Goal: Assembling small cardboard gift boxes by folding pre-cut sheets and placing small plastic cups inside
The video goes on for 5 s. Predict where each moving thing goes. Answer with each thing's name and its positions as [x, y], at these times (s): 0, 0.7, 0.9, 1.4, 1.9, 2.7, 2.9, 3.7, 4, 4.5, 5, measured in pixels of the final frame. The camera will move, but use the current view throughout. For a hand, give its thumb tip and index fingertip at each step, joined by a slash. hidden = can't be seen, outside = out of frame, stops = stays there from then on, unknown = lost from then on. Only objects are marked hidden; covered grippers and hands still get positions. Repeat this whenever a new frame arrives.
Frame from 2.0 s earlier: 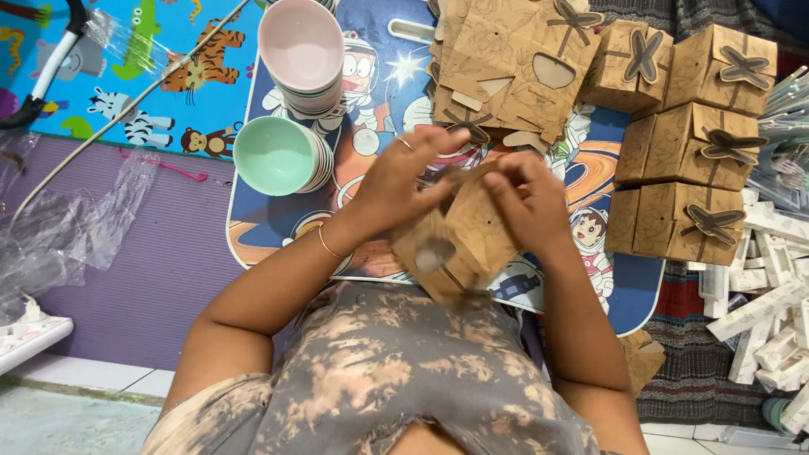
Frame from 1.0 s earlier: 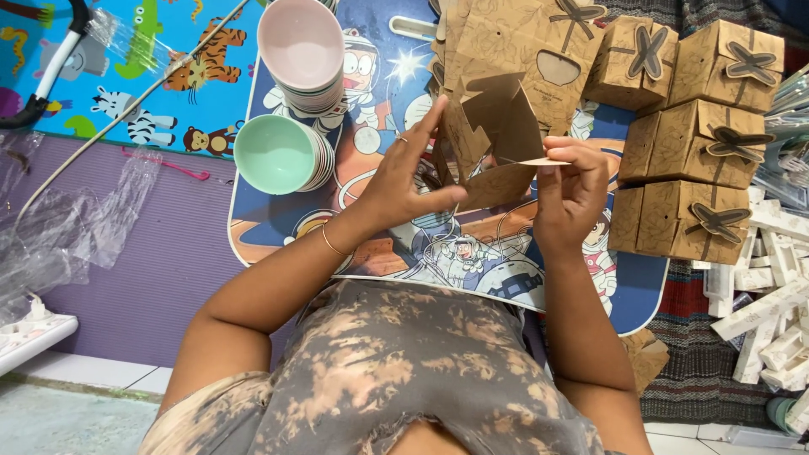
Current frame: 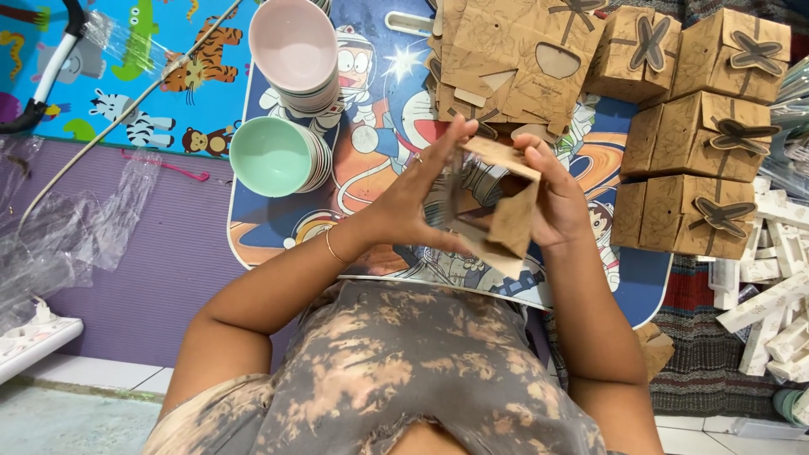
brown cardboard gift box with open flaps: [494, 202] [511, 179] [500, 180] [479, 181] [460, 191] [468, 207] [475, 204] [478, 210] [479, 196] stops
left hand: [473, 261]/[464, 117] [442, 163]/[475, 179] [437, 161]/[464, 170] [448, 164]/[447, 160] [417, 166]/[419, 141] [463, 196]/[478, 147] [466, 224]/[490, 153] [461, 245]/[484, 155] [466, 239]/[475, 140] stops
right hand: [527, 153]/[514, 138] [542, 158]/[513, 141] [521, 169]/[521, 136] [504, 161]/[505, 150] [498, 202]/[500, 180] [507, 204]/[510, 170] [520, 212]/[504, 178] [516, 193]/[498, 164] [523, 159]/[511, 147] [500, 189]/[503, 168] [498, 197]/[509, 184]

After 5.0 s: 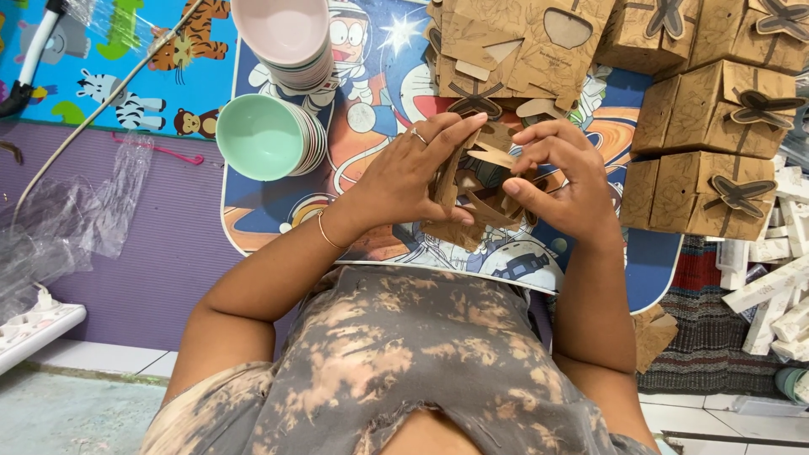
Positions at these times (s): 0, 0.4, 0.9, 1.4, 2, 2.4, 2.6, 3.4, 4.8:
brown cardboard gift box with open flaps: [484, 181] [482, 181] [487, 178] [482, 167] [465, 173] [459, 177] [455, 177] [450, 183] [460, 177]
left hand: [472, 228]/[477, 116] [471, 228]/[477, 119] [469, 207]/[473, 118] [440, 150]/[433, 101] [447, 157]/[421, 177] [443, 157]/[422, 178] [440, 159]/[418, 178] [440, 168]/[442, 118] [433, 162]/[448, 113]
right hand: [502, 180]/[514, 166] [504, 189]/[525, 159] [542, 182]/[545, 127] [530, 184]/[516, 134] [504, 189]/[501, 132] [494, 188]/[515, 186] [492, 185]/[515, 196] [475, 218]/[460, 201] [485, 205]/[482, 194]

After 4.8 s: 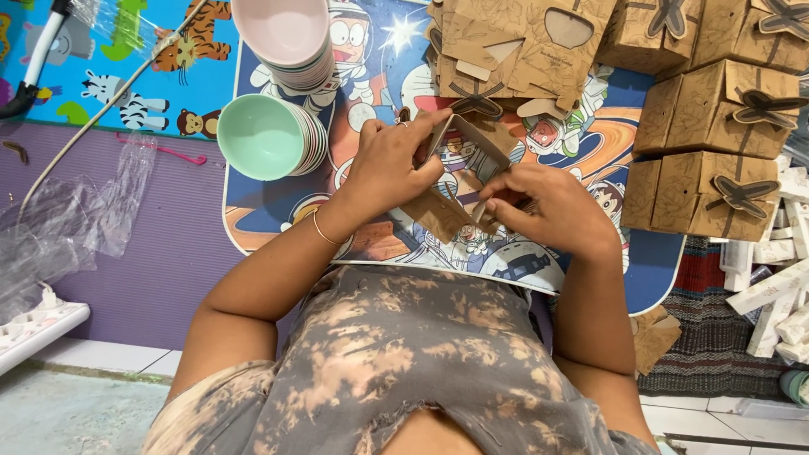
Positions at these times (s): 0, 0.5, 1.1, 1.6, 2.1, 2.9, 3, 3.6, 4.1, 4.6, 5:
brown cardboard gift box with open flaps: [461, 177] [474, 173] [482, 172] [484, 173] [481, 184] [481, 182] [481, 183] [468, 196] [485, 173] [494, 172] [479, 158]
left hand: [435, 162]/[450, 113] [458, 171]/[459, 111] [458, 166]/[456, 118] [457, 156]/[453, 117] [454, 169]/[461, 129] [455, 175]/[473, 128] [454, 176]/[470, 132] [459, 173]/[455, 166] [476, 190]/[479, 130] [484, 214]/[482, 198] [473, 194]/[462, 189]
right hand: [486, 205]/[483, 194] [504, 186]/[492, 176] [507, 170]/[503, 154] [532, 140]/[548, 144] [521, 140]/[517, 136] [513, 139]/[507, 116] [504, 142]/[503, 122] [486, 169]/[488, 170] [529, 137]/[532, 128] [520, 151]/[523, 146] [481, 197]/[486, 185]

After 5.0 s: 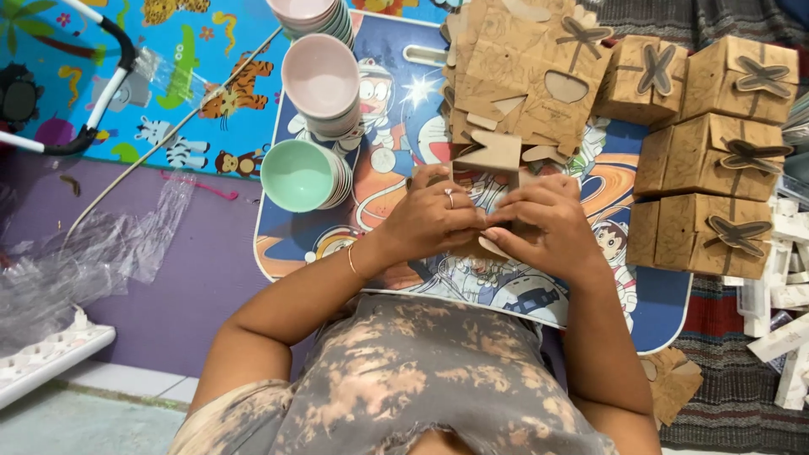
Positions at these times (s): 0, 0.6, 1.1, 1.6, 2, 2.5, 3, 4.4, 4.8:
brown cardboard gift box with open flaps: [487, 196] [486, 192] [489, 188] [489, 206] [491, 222] [488, 219] [492, 227] [469, 229] [470, 232]
left hand: [482, 228]/[471, 224] [485, 226]/[470, 218] [476, 212]/[468, 211] [472, 198]/[473, 175] [470, 206]/[478, 172] [477, 202]/[469, 155] [469, 206]/[472, 175] [440, 176]/[460, 144] [452, 192]/[467, 147]
right hand: [489, 231]/[493, 220] [489, 226]/[492, 220] [495, 224]/[510, 217] [508, 196]/[513, 179] [510, 193]/[522, 193] [521, 189]/[527, 186] [528, 185]/[537, 183] [512, 235]/[505, 229] [520, 238]/[514, 225]

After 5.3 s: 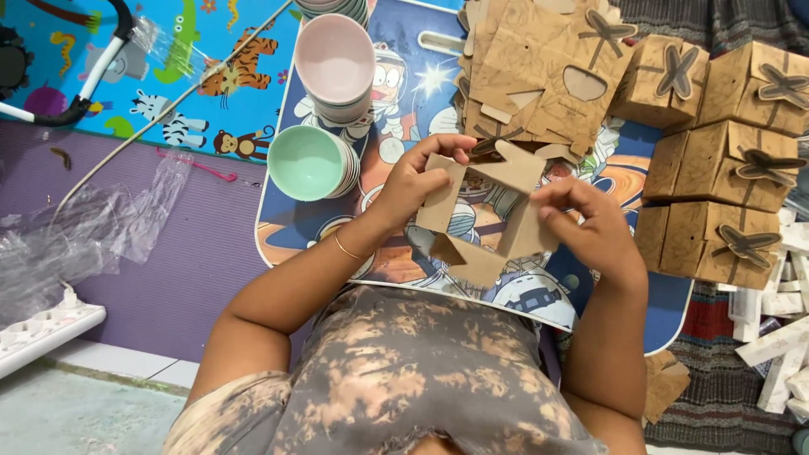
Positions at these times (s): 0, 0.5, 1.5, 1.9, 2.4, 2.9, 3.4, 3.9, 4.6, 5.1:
brown cardboard gift box with open flaps: [483, 212] [491, 215] [488, 215] [487, 223] [487, 221] [489, 221] [489, 221] [487, 223] [480, 233] [478, 231]
left hand: [449, 181]/[472, 140] [453, 169]/[470, 141] [464, 189]/[478, 161] [467, 184]/[483, 164] [466, 185]/[485, 166] [466, 188]/[485, 173] [464, 177]/[478, 164] [449, 193]/[472, 156] [464, 195]/[477, 159] [465, 193]/[475, 160]
right hand: [543, 211]/[538, 195] [567, 171]/[567, 167] [531, 207]/[537, 181] [521, 200]/[516, 183] [527, 199]/[517, 197] [516, 195]/[514, 189] [538, 196]/[539, 190] [536, 187]/[542, 189] [515, 222]/[506, 193] [501, 226]/[504, 191]

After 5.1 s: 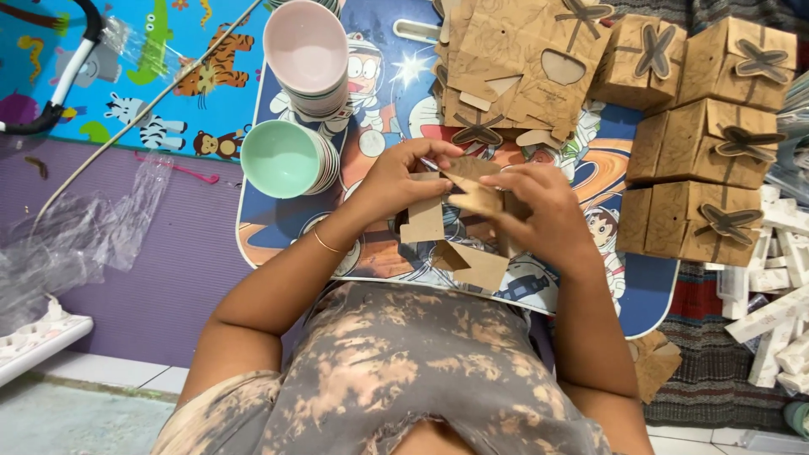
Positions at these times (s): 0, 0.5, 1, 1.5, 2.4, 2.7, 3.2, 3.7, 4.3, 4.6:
brown cardboard gift box with open flaps: [464, 222] [470, 221] [478, 208] [476, 216] stops
left hand: [449, 185]/[458, 151] [453, 192]/[466, 150] [449, 178]/[462, 141] [477, 213]/[481, 175] [474, 210]/[477, 176] [474, 210]/[477, 182] stops
right hand: [487, 216]/[488, 181] [501, 178]/[504, 159] [512, 177]/[513, 171] [499, 182]/[501, 172] [495, 180]/[503, 174] [494, 178]/[505, 178] [500, 178]/[504, 172] [501, 180]/[504, 171] [501, 178]/[505, 174] [499, 179]/[507, 178]

